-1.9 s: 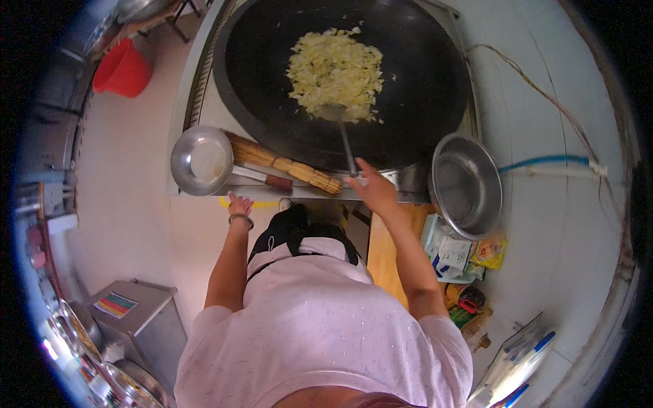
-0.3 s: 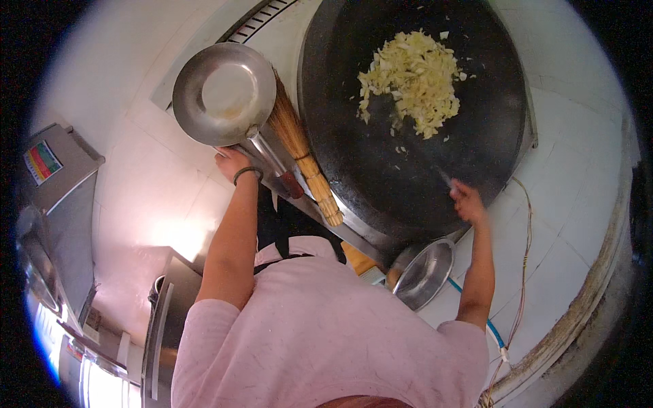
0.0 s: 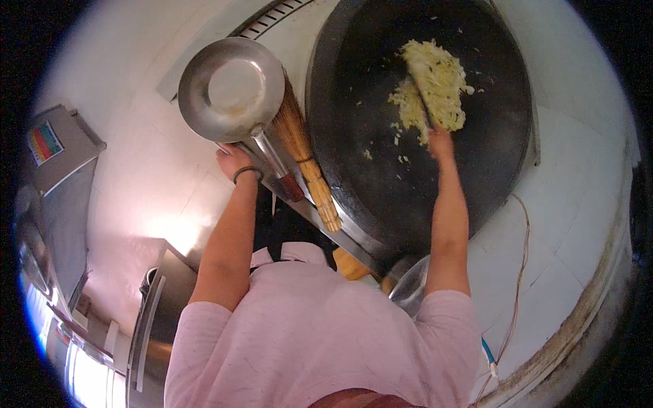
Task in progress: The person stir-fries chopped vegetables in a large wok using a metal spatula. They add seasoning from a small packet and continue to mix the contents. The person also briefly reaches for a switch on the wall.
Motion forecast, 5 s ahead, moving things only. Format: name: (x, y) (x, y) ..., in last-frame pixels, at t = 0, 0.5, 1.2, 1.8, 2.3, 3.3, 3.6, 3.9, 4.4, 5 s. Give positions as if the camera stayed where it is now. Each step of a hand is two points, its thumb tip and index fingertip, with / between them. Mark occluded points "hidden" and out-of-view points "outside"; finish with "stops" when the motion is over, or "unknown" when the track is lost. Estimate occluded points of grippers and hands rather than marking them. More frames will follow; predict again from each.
long-handled metal spatula: (420, 100) (443, 158) (465, 126) (434, 137) (416, 161) (454, 72) (467, 78) (421, 120) (423, 129) (448, 131)
pile of chopped cabbage: (433, 90) (430, 87) (424, 81) (417, 76) (409, 65) (427, 81) (431, 86) (421, 91) stops
right hand: (433, 135)/(435, 129) (456, 193)/(462, 191) (472, 155)/(478, 153) (447, 170)/(451, 164) (445, 198)/(446, 185) (463, 88)/(459, 89) (460, 114)/(464, 111) (445, 161)/(447, 147) (447, 158)/(449, 149) (458, 155)/(463, 150)

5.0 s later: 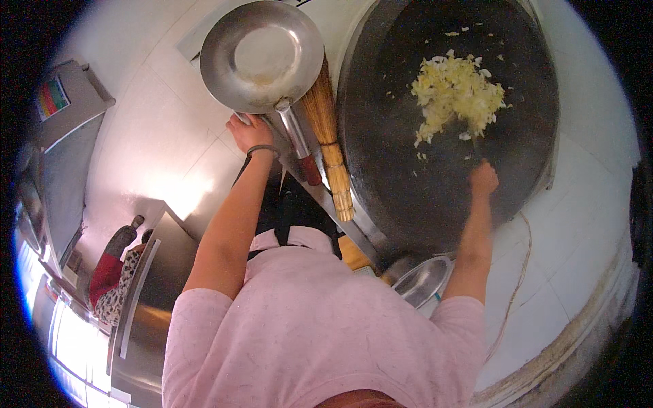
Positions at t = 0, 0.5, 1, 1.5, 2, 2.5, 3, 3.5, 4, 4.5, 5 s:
long-handled metal spatula: (473, 141) (453, 154) (434, 169) (477, 128) (495, 121) (508, 148) (497, 157) (485, 122) (445, 100) (419, 116) (444, 91)
pile of chopped cabbage: (457, 93) (457, 88) (455, 76) (467, 77) (468, 80) (453, 77) (453, 77) (452, 68) (455, 66) (453, 75) (467, 81)
right hand: (479, 166)/(485, 163) (464, 184)/(469, 179) (456, 207)/(459, 196) (485, 172)/(487, 163) (492, 149)/(501, 150) (507, 180)/(514, 184) (507, 197)/(516, 189) (487, 156)/(496, 156) (450, 127)/(447, 136) (432, 167)/(438, 154) (456, 132)/(457, 123)

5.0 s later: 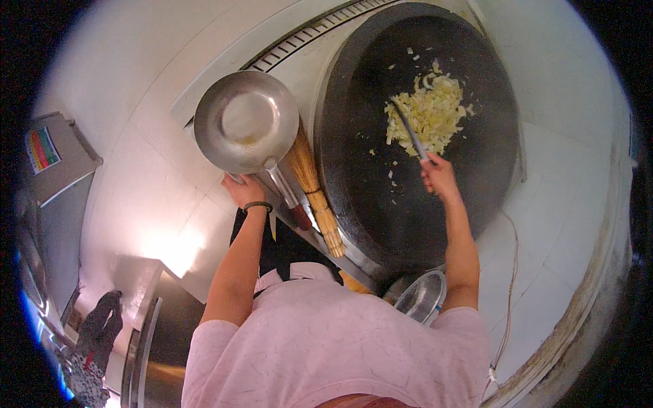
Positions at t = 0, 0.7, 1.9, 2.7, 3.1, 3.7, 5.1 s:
long-handled metal spatula: (408, 128) (468, 113) (436, 137) (461, 142) (421, 195) (452, 133) (417, 193)
pile of chopped cabbage: (426, 113) (427, 117) (410, 135) (409, 135) (409, 138) (405, 133) (422, 136)
right hand: (423, 162)/(423, 153) (467, 132)/(462, 131) (426, 166)/(429, 165) (456, 166)/(458, 163) (432, 233)/(432, 226) (450, 158)/(450, 154) (443, 213)/(442, 209)

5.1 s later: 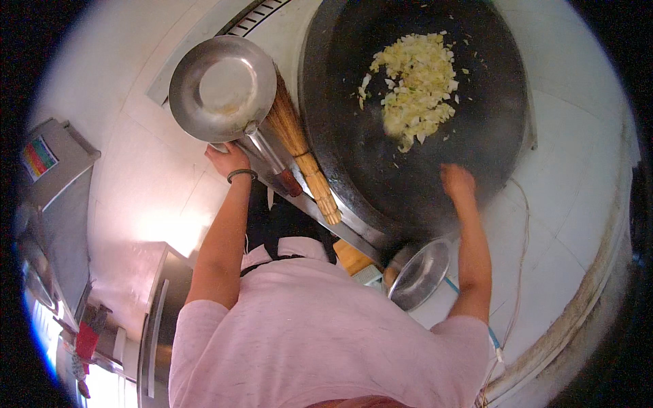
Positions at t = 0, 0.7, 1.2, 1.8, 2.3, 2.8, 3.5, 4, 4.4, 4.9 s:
long-handled metal spatula: (418, 151) (443, 135) (455, 160) (451, 155) (448, 106) (424, 113) (400, 107) (390, 141) (431, 76) (429, 53)
pile of chopped cabbage: (416, 87) (418, 74) (414, 63) (414, 63) (411, 52) (403, 56) (406, 52) (410, 57) (419, 62) (429, 66)
right hand: (447, 172)/(446, 169) (454, 156)/(459, 154) (471, 193)/(477, 190) (472, 195)/(475, 184) (461, 145)/(468, 137) (439, 143)/(442, 137) (412, 136)/(417, 126) (421, 186)/(422, 167) (435, 106)/(437, 99) (430, 79)/(432, 74)

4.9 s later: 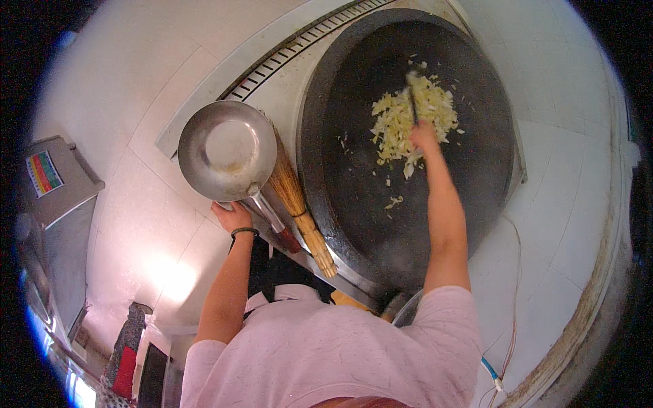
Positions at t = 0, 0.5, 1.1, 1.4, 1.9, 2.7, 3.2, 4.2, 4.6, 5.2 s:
long-handled metal spatula: (413, 104) (453, 130) (402, 210) (443, 124) (414, 200) (414, 234) (420, 219) (408, 135) (377, 133) (428, 207)
pile of chopped cabbage: (413, 119) (416, 124) (390, 152) (390, 139) (384, 156) (390, 144) (390, 144) (415, 129) (415, 121) (415, 121)
right hand: (415, 130)/(418, 124) (448, 150)/(440, 154) (419, 246)/(420, 244) (443, 156)/(446, 150) (451, 252)/(456, 236) (448, 259)/(450, 247) (461, 251)/(460, 238) (419, 163)/(422, 154) (391, 169)/(394, 155) (451, 241)/(455, 231)

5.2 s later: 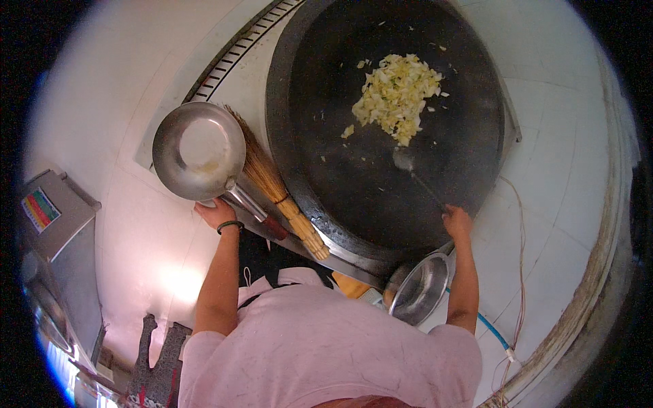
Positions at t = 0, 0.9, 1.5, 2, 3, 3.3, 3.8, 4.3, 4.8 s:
long-handled metal spatula: (420, 182) (439, 129) (453, 116) (429, 165) (397, 129) (406, 129) (391, 108) (358, 133) (443, 72)
pile of chopped cabbage: (398, 96) (393, 89) (382, 84) (375, 85) (373, 81) (371, 78) (388, 85) (383, 85) (395, 90)
right hand: (447, 215)/(450, 205) (455, 156)/(461, 153) (471, 144)/(475, 144) (458, 195)/(463, 192) (407, 152)/(412, 147) (438, 168)/(440, 156) (404, 136)/(405, 135) (381, 173)/(383, 165) (451, 91)/(445, 94)

